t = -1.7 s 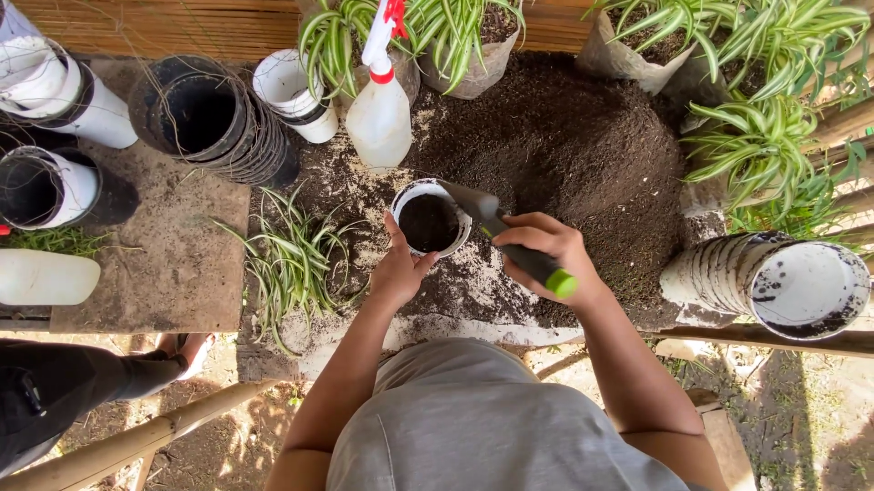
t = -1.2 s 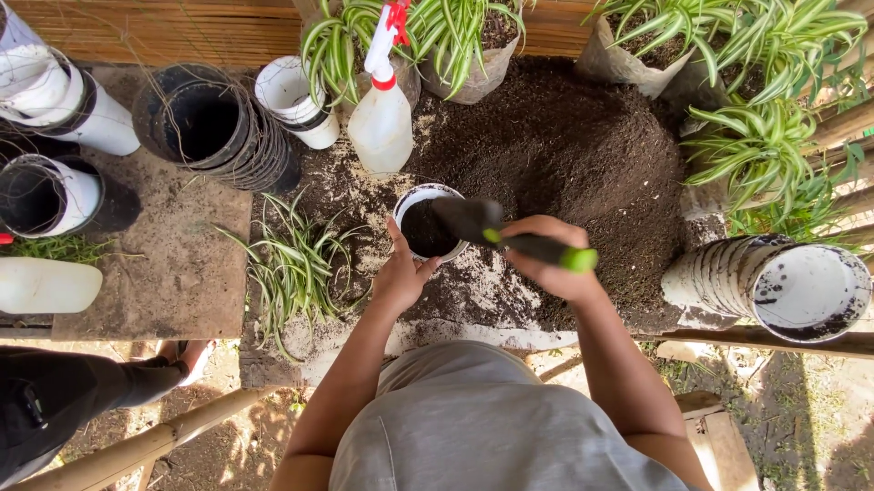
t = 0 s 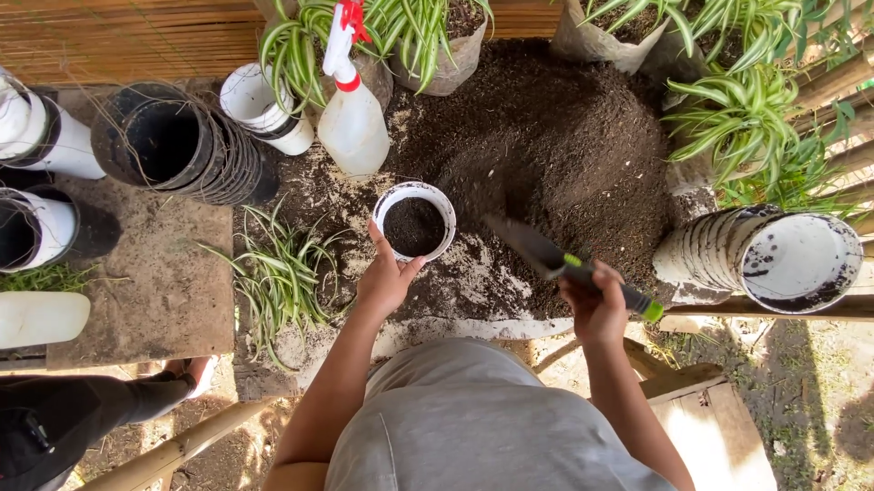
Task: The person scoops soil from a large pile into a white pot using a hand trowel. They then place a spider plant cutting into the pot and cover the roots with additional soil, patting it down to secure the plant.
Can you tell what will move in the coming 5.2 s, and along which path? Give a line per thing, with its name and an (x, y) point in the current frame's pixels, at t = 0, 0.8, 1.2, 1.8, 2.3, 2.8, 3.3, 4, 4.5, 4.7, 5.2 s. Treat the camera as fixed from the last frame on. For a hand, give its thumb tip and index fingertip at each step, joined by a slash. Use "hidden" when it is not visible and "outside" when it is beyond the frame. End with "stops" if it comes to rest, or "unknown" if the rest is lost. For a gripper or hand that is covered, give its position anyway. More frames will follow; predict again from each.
black hand trowel with green-tipped handle: (568, 263) (538, 232) (502, 232) (456, 248) (456, 233) (459, 219) (446, 224) (472, 214) (460, 235) stops
small white pot with soil: (414, 224) (413, 225) (413, 226) (408, 225) (408, 225) (408, 225) (408, 225) (412, 225) (429, 239) stops
spider plant cutting: hidden hidden hidden hidden (275, 260) (333, 260) (362, 274) (380, 254) (382, 275) (357, 278) (351, 272)
left hand: (425, 260)/(370, 225) (426, 258)/(369, 224) (423, 256)/(369, 220) (303, 263)/(289, 253) (280, 244)/(281, 237) (319, 251)/(325, 244) (344, 259)/(350, 259) (418, 258)/(375, 250) (373, 266)/(390, 266) (353, 282)/(375, 274) (337, 265)/(343, 254)
right hand: (597, 273)/(597, 268) (552, 254)/(565, 245) (516, 255)/(523, 235) (469, 270)/(451, 251) (429, 240)/(424, 197) (435, 230)/(423, 195) (431, 238)/(414, 210) (451, 219)/(439, 190) (444, 243)/(429, 216) (444, 243)/(430, 214) (449, 243)/(444, 231)

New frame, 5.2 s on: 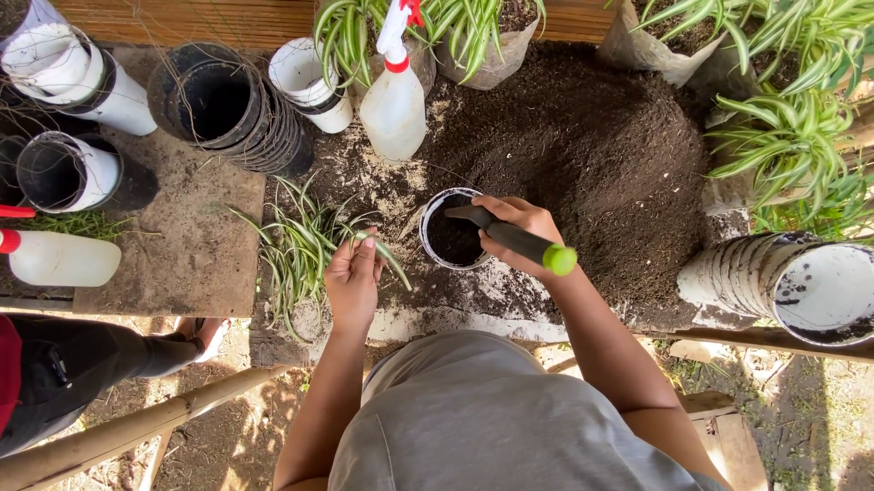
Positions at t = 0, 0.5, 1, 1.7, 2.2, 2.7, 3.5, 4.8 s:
black hand trowel with green-tipped handle: (497, 228) (497, 230) (494, 232) (492, 232) (500, 223) (505, 225) (519, 216) (530, 216)
spider plant cutting: (381, 250) (389, 236) (392, 228) (419, 223) (439, 229) (448, 233) (453, 234) (463, 212)
left hand: (368, 241)/(375, 231) (381, 239)/(381, 231) (396, 230)/(383, 220) (413, 225)/(410, 224) (435, 215)/(438, 221) (443, 217)/(444, 226) (440, 219)/(449, 223) (451, 208)/(450, 204)
right hand: (481, 232)/(477, 220) (480, 234)/(484, 231) (473, 235)/(481, 234) (472, 237)/(471, 212) (478, 229)/(481, 197) (482, 225)/(483, 193) (503, 217)/(502, 201) (513, 214)/(531, 185)

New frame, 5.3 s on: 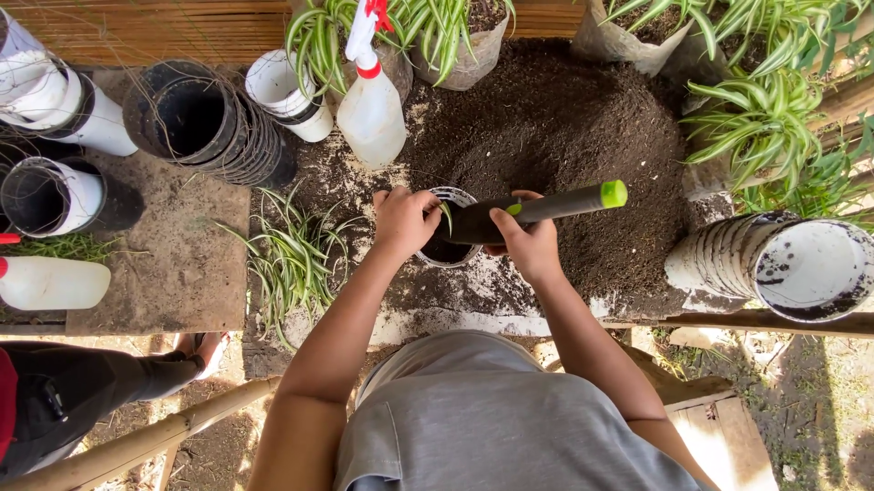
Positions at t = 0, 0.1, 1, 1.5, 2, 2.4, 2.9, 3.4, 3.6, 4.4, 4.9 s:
black hand trowel with green-tipped handle: (515, 211) (511, 217) (538, 232) (546, 231) (577, 252) (529, 264) (482, 244) (481, 242) (481, 242) (478, 243) (484, 257)
spider plant cutting: hidden hidden hidden (361, 243) (372, 236) (379, 250) (382, 251) (393, 254) (400, 257) (410, 254) (414, 251)
left hand: (437, 210)/(436, 205) (439, 211)/(438, 205) (385, 280)/(361, 270) (370, 261)/(368, 255) (375, 246)/(381, 236) (373, 241)/(374, 230) (385, 237)/(385, 224) (395, 243)/(396, 238) (402, 243)/(402, 238) (406, 245)/(399, 239) (412, 239)/(410, 240)
right hand: (493, 210)/(512, 195) (491, 217)/(506, 205) (520, 223)/(532, 217) (528, 223)/(539, 216) (555, 264)/(557, 224) (515, 271)/(493, 246) (475, 248)/(446, 228) (476, 253)/(446, 233) (476, 250)/(444, 234) (475, 253)/(440, 235) (482, 260)/(449, 250)

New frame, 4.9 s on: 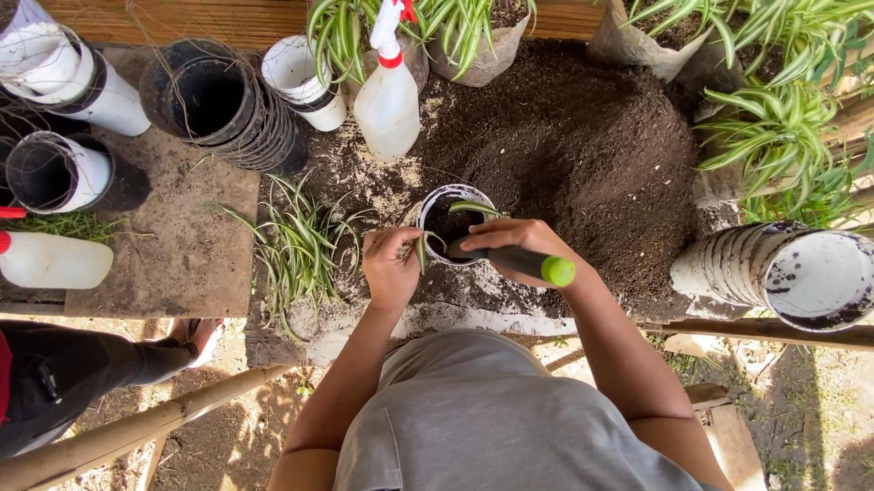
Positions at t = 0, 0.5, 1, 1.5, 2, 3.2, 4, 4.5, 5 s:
black hand trowel with green-tipped handle: (497, 254) (501, 265) (501, 263) (511, 255) (496, 231) (559, 262) (572, 254) (537, 253) (556, 274)
spider plant cutting: (423, 245) (440, 242) (454, 245) (458, 244) (464, 244) (475, 241) (491, 226) stops
left hand: (422, 234)/(420, 234) (427, 236)/(432, 236) (432, 237)/(438, 236) (437, 237)/(443, 234) (438, 238)/(445, 237) (447, 250)/(445, 236) (465, 266)/(450, 232) (428, 230)/(402, 219) (417, 239)/(414, 222)
right hand: (495, 257)/(462, 245) (501, 268)/(467, 260) (499, 266)/(467, 258) (511, 262)/(479, 248) (486, 241)/(472, 206) (553, 256)/(579, 246) (570, 252)/(589, 227) (523, 254)/(544, 221) (554, 264)/(570, 255)

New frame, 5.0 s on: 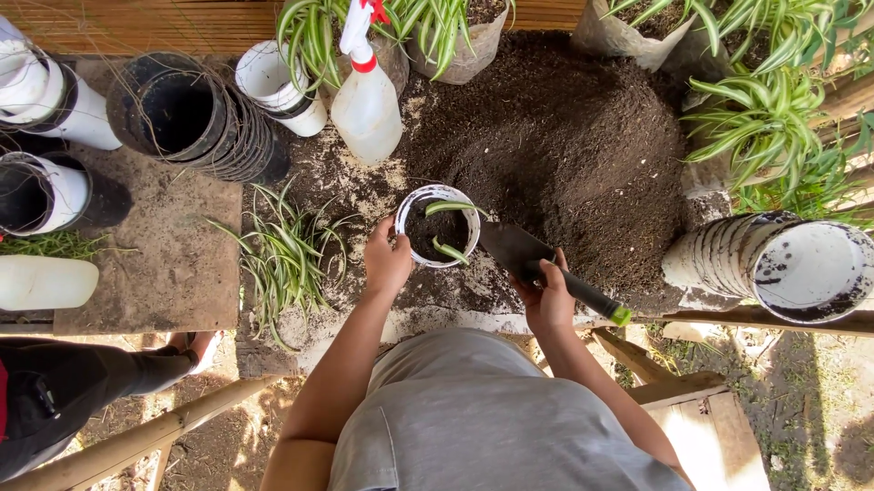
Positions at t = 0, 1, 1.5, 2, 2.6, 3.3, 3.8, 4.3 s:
black hand trowel with green-tipped handle: (546, 270) (569, 248) (525, 249) (581, 295) (528, 230) (536, 232) (542, 216) (532, 256)
left hand: (403, 241)/(400, 224) (466, 255)/(463, 239) (458, 251)/(450, 235) (408, 257)/(411, 257) (441, 245)/(440, 243) (435, 216)/(439, 208) (416, 221)/(422, 205) (390, 226)/(384, 209)
right hand: (543, 261)/(560, 250) (565, 244)/(585, 223) (513, 255)/(529, 213) (571, 288)/(596, 272) (517, 224)/(547, 211) (528, 235)/(547, 198) (522, 216)/(538, 173) (528, 249)/(539, 238)

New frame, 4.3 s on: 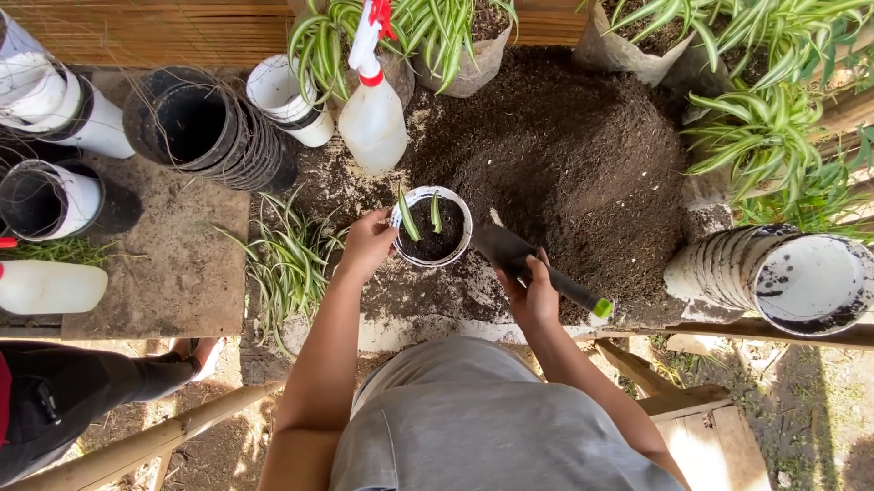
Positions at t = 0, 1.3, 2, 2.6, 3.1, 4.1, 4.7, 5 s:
black hand trowel with green-tipped handle: (533, 266) (521, 244) (549, 277) (545, 242) (511, 248) (522, 236) (564, 249) (562, 251)
left hand: (393, 234)/(386, 217) (416, 259)/(388, 231) (411, 262)/(385, 235) (399, 253)/(381, 231) (403, 257)/(381, 235) (419, 256)/(390, 245) stops
right hand: (529, 258)/(540, 248) (512, 252)/(529, 210) (544, 271)/(563, 259) (542, 244)/(559, 225) (502, 257)/(519, 213) (517, 231)/(537, 222) (566, 250)/(581, 229) (559, 254)/(574, 227)

